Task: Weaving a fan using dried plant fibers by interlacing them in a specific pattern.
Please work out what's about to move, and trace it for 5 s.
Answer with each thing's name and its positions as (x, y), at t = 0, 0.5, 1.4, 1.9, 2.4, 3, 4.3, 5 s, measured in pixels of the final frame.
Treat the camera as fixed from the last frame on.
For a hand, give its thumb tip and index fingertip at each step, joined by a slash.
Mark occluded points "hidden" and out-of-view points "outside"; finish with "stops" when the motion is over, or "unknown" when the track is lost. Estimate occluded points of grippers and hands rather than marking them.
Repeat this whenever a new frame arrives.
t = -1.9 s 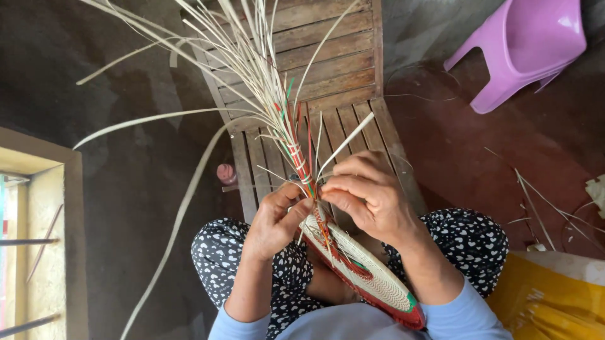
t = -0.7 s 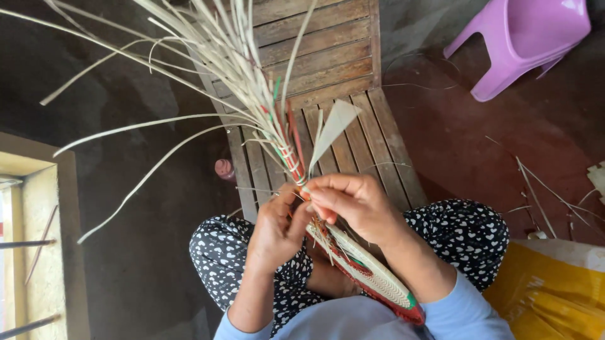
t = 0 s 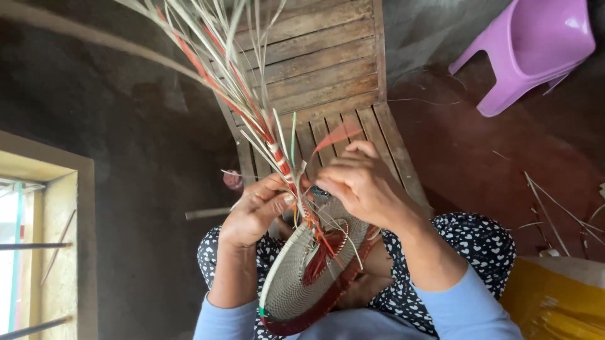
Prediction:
woven fiber hand fan: (303, 206) (304, 205) (304, 203) (311, 205) stops
left hand: (298, 198)/(304, 185) (304, 199)/(308, 192) (299, 189)/(297, 198) (312, 200)/(311, 214) (314, 203)/(311, 210) (319, 197)/(324, 196) (316, 206)/(317, 207) (321, 204)/(324, 197)
right hand: (317, 181)/(317, 184) (297, 209)/(291, 195) (307, 186)/(301, 178) (309, 214)/(298, 209) (316, 193)/(309, 189) (326, 221)/(311, 219) (317, 217)/(311, 194) (315, 199)/(310, 197)

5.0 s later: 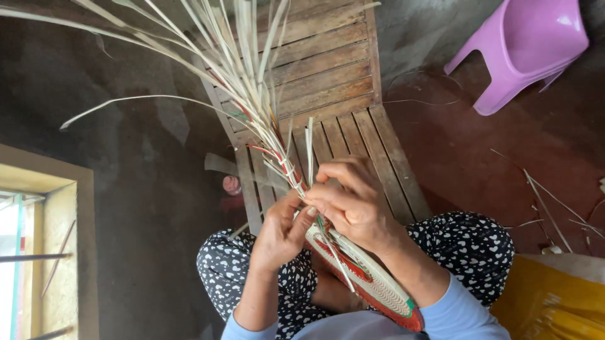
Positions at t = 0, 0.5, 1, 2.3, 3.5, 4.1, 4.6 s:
woven fiber hand fan: (310, 206) (307, 205) (304, 201) (296, 204) (313, 204) (324, 197) (325, 189)
left hand: (318, 206)/(320, 199) (304, 203)/(313, 198) (301, 209)/(312, 186) (299, 209)/(309, 199) (317, 204)/(323, 205) (326, 205)/(329, 201) (323, 193)/(332, 161)
right hand: (311, 201)/(306, 198) (310, 226)/(306, 228) (327, 206)/(325, 189) (299, 210)/(290, 197) (314, 203)/(312, 199) (331, 199)/(329, 198) (350, 198)/(342, 185)

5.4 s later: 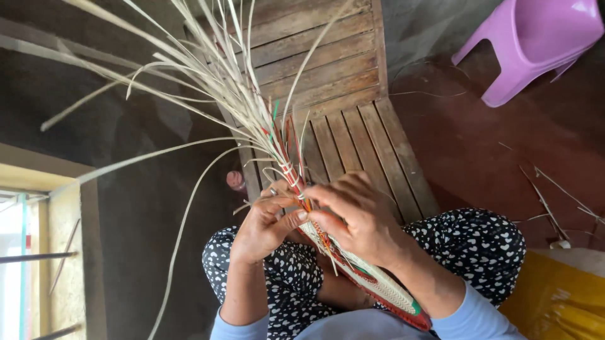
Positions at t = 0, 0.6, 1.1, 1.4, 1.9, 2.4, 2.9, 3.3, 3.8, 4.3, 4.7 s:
woven fiber hand fan: (308, 210) (309, 207) (311, 208) (311, 206) (302, 203) (304, 197) (301, 191) (305, 196) (314, 196) (321, 197) (319, 194)
left hand: (308, 216)/(309, 209) (307, 209)/(304, 219) (318, 210)/(319, 215) (318, 216)/(316, 218) (308, 212)/(316, 219) (312, 210)/(311, 197) (296, 195)/(302, 171) (308, 205)/(319, 197) (314, 199)/(317, 196) (319, 194)/(324, 191) (322, 197)/(323, 205)
right hand: (309, 212)/(300, 193) (308, 220)/(300, 206) (317, 223)/(321, 216) (319, 215)/(307, 213) (310, 215)/(299, 200) (318, 212)/(300, 193) (323, 199)/(316, 189) (313, 172)/(310, 160) (315, 209)/(301, 189) (323, 215)/(313, 212) (319, 196)/(314, 179)

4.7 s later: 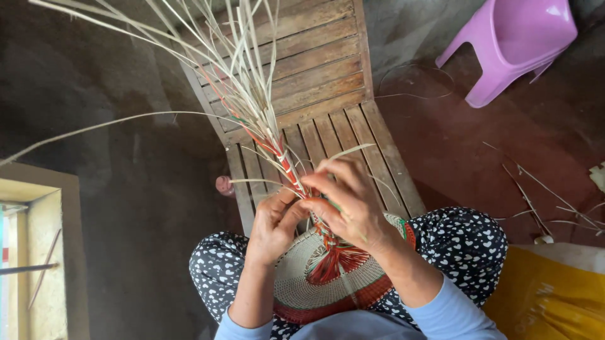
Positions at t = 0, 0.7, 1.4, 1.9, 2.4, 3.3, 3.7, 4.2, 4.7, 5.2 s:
woven fiber hand fan: (305, 198) (304, 201) (306, 199) (306, 198) (312, 186) (297, 204) (294, 207) (294, 206) (288, 193) (278, 203)
left hand: (309, 201)/(311, 209) (306, 202)/(310, 208) (306, 202)/(310, 206) (302, 197)/(314, 194) (313, 188)/(322, 181) (303, 213)/(309, 200) (296, 210)/(305, 204) (299, 206)/(306, 203) (283, 196)/(296, 181) (280, 209)/(291, 199)
right hand: (305, 200)/(300, 183) (306, 210)/(297, 201) (311, 190)/(308, 189) (314, 219)/(301, 217) (351, 190)/(331, 160) (317, 218)/(304, 194) (301, 225)/(294, 219) (310, 212)/(296, 206) (304, 193)/(295, 172) (298, 194)/(278, 170)

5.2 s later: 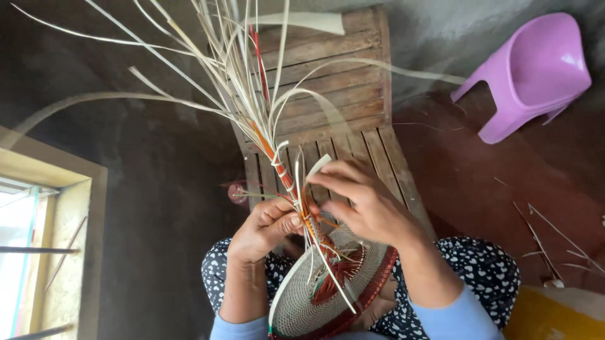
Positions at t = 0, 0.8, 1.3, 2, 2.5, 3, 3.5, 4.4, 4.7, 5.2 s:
woven fiber hand fan: (302, 212) (309, 219) (300, 214) (301, 210) (309, 210) (334, 214) (335, 210) (323, 222) (315, 221) (319, 217)
left hand: (303, 218)/(313, 210) (297, 211)/(304, 226) (295, 220)/(304, 213) (300, 207)/(309, 213) (307, 216)/(323, 210) (329, 219)/(335, 225) (336, 211)/(343, 209) (324, 230)/(340, 224) (317, 229)/(325, 212) (317, 223)/(329, 222)
right hand: (323, 205)/(308, 180) (310, 232)/(294, 236) (300, 218)/(287, 211) (309, 224)/(307, 226) (324, 235)/(320, 180) (335, 214)/(335, 209) (337, 239)/(335, 226) (340, 182)/(347, 182) (312, 224)/(312, 201) (328, 204)/(318, 198)

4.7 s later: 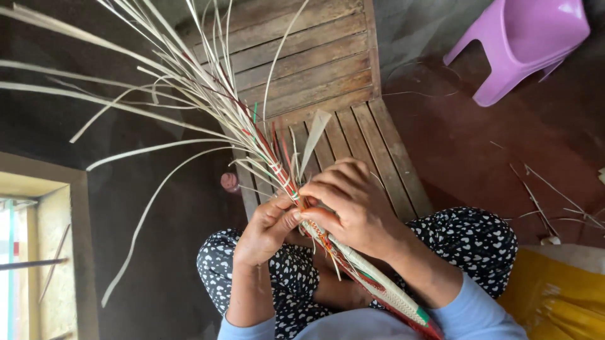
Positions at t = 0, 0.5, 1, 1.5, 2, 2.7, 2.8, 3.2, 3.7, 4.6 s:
woven fiber hand fan: (303, 208) (306, 204) (308, 201) (307, 202) (306, 191) (297, 192) (295, 195) (296, 194) (302, 194) (290, 189)
left hand: (308, 215)/(315, 196) (306, 210)/(319, 208) (306, 200)/(317, 212) (307, 201)/(321, 200) (305, 188)/(315, 180) (296, 197)/(303, 193) (294, 195)/(301, 186) (295, 190)/(306, 185) (306, 195)/(308, 201) (292, 188)/(299, 187)
right hand: (299, 213)/(297, 189) (313, 191)/(302, 185) (313, 215)/(307, 216) (315, 209)/(313, 206) (345, 191)/(322, 176) (311, 180)/(307, 157) (317, 203)/(308, 175) (295, 211)/(286, 203) (309, 223)/(297, 217) (298, 212)/(285, 212)

